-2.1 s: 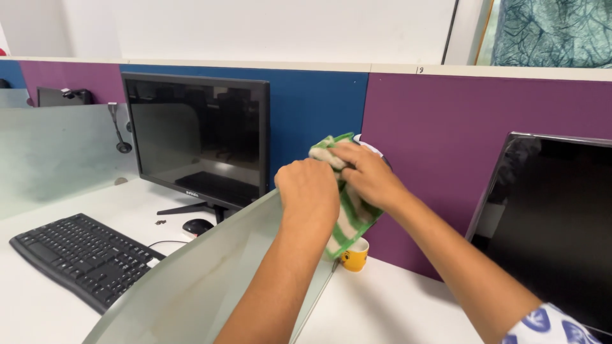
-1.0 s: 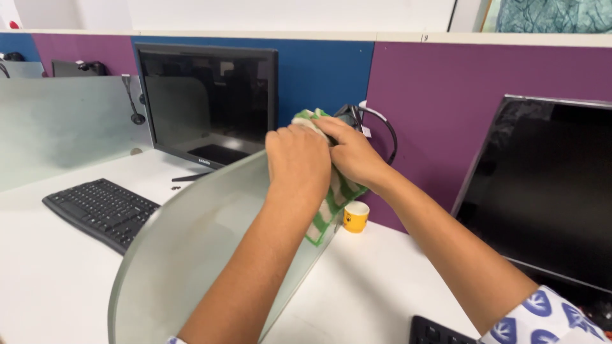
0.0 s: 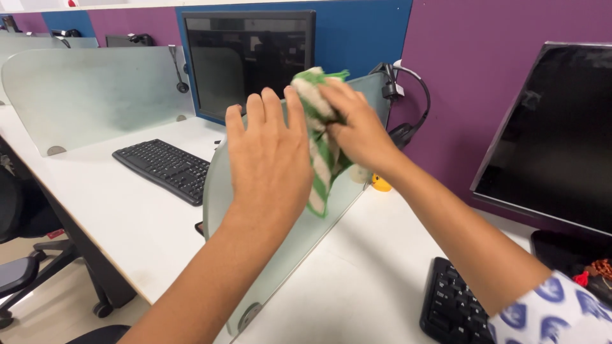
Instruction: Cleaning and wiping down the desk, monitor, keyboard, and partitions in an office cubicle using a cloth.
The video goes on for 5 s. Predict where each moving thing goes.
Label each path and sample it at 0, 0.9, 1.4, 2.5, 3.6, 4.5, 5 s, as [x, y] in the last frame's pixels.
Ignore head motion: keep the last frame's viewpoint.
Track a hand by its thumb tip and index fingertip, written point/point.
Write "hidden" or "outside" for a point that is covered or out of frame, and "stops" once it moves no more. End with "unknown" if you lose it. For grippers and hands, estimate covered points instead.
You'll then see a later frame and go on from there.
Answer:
green and cream striped cloth: [321, 139] [255, 157] [223, 171] [333, 182] [348, 154] [348, 112] [364, 119]
left hand: [290, 141]/[284, 84] [243, 247]/[190, 203] [247, 289]/[192, 246] [309, 278]/[296, 232] [342, 232]/[346, 192] [355, 208]/[359, 165] [350, 184]/[351, 144]
right hand: [332, 130]/[317, 87] [277, 153]/[234, 116] [239, 211]/[218, 202] [325, 205]/[334, 173] [334, 202]/[341, 165] [339, 157]/[344, 122] [352, 158]/[361, 130]

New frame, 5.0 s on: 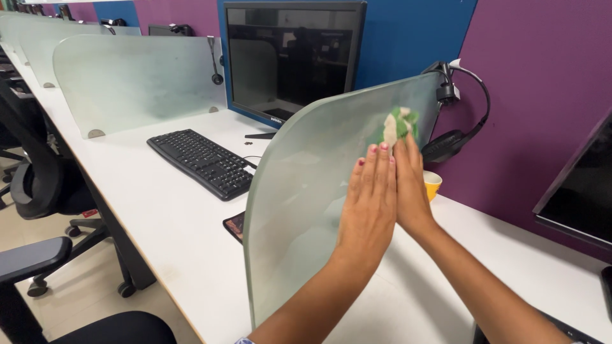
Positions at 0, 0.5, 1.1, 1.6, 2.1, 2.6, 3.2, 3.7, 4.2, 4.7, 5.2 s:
green and cream striped cloth: [401, 126] [412, 148] [419, 132] [417, 144] [438, 282] [463, 268] [489, 279] [513, 278] [441, 288] [434, 330] outside
left hand: [380, 196]/[386, 154] [395, 185]/[402, 142] [409, 175]/[413, 136] [412, 185]/[415, 151] [416, 243]/[412, 207] [417, 249]/[413, 228] [420, 251]/[413, 237] [411, 267]/[410, 242] [381, 294]/[383, 254] [407, 284]/[391, 260] [436, 303]/[424, 276]
right hand: [384, 167]/[397, 138] [406, 156]/[397, 154] [414, 150]/[418, 139] [418, 159]/[417, 149] [410, 241]/[400, 232] [456, 251]/[440, 231] [474, 266]/[461, 240] [501, 267]/[489, 245] [419, 275]/[402, 249] [397, 338]/[381, 325] outside

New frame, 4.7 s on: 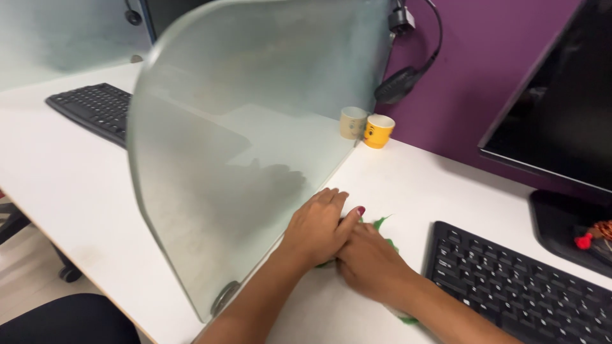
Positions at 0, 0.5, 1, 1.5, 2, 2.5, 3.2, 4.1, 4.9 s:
green and cream striped cloth: [378, 244] [384, 266] [402, 303] outside [515, 311] outside outside outside outside
left hand: [355, 208]/[342, 190] [378, 219]/[370, 199] [403, 241]/[397, 225] [485, 289]/[452, 229] [473, 255]/[441, 232] [487, 267]/[447, 236] [520, 302]/[476, 249] outside outside
right hand: [347, 255]/[334, 247] [360, 278]/[337, 265] [393, 314]/[363, 300] outside [484, 292]/[470, 266] [497, 321]/[476, 299] [583, 300]/[569, 283] outside outside

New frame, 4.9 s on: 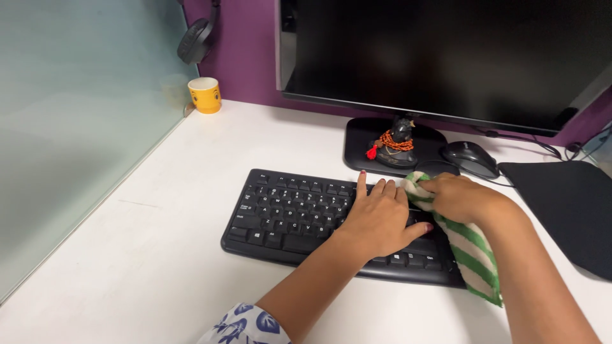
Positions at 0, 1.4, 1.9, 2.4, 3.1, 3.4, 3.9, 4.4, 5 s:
green and cream striped cloth: [462, 239] [515, 266] [481, 245] [463, 245] [403, 247] [307, 242] [336, 246] [393, 242] [388, 194]
black Logitech keyboard: [378, 229] [378, 229] [378, 229] [378, 229] [378, 229] [378, 229] [378, 229] [376, 209] [381, 176]
left hand: [426, 229]/[396, 190] [452, 275]/[430, 191] [444, 265]/[421, 190] [350, 242]/[324, 185] [319, 237]/[293, 182] [271, 185]/[262, 170] [291, 193]/[251, 162] [349, 188]/[331, 152] [360, 160]/[348, 160]
right hand: [444, 201]/[423, 185] [519, 237]/[512, 207] [471, 258]/[464, 219] [457, 263]/[449, 220] [397, 262]/[395, 223] [304, 253]/[279, 215] [345, 280]/[319, 257] [360, 260]/[379, 213] [371, 203]/[365, 170]

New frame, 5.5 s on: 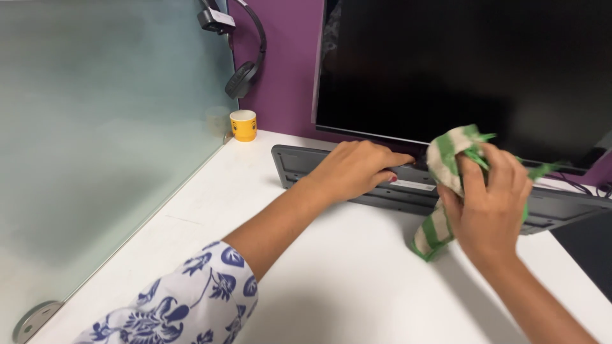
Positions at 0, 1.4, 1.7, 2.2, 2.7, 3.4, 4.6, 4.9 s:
green and cream striped cloth: [457, 182] [498, 210] [413, 206] [493, 219] [493, 221] [361, 207] [429, 239] [425, 251]
black Logitech keyboard: [435, 191] [431, 185] [433, 188] [433, 185] [433, 187] [430, 189] [434, 196] [447, 214]
left hand: [396, 179]/[410, 161] [391, 157]/[402, 142] [390, 156]/[403, 142] [389, 156]/[403, 141] [390, 157]/[404, 142] [364, 148]/[373, 138] [407, 178]/[410, 158] [426, 205]/[462, 185]
right hand: [438, 191]/[454, 162] [481, 212]/[546, 203] [383, 222]/[422, 189] [480, 212]/[541, 215] [482, 215]/[537, 214] [334, 218]/[378, 191] [416, 243]/[424, 231] [394, 271]/[402, 244]

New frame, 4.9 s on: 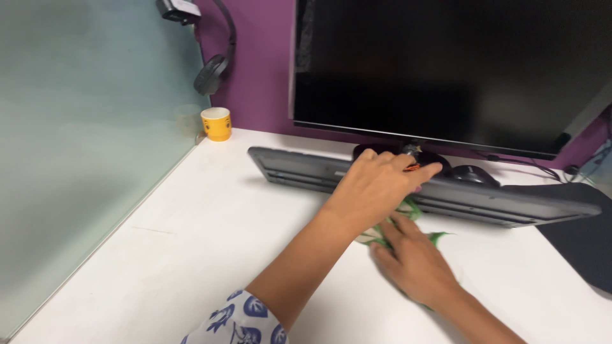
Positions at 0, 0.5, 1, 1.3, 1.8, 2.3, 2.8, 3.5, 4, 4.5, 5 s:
green and cream striped cloth: [402, 227] [539, 285] [575, 264] [586, 273] outside outside outside outside outside outside outside
black Logitech keyboard: [421, 191] [405, 214] [383, 221] [382, 229] [376, 238] stops
black mouse pad: [579, 239] [579, 239] [579, 239] [579, 239] [579, 239] [579, 239] [579, 239] outside outside outside outside
left hand: [401, 182]/[434, 161] [450, 242]/[499, 226] [455, 265]/[520, 263] [520, 281]/[569, 270] [520, 303]/[567, 289] [549, 329]/[580, 299] outside outside outside outside outside
right hand: [373, 249]/[380, 223] [476, 263]/[486, 267] [546, 281]/[554, 255] [555, 300]/[556, 265] [606, 313]/[610, 289] [596, 320]/[609, 294] outside outside outside outside outside

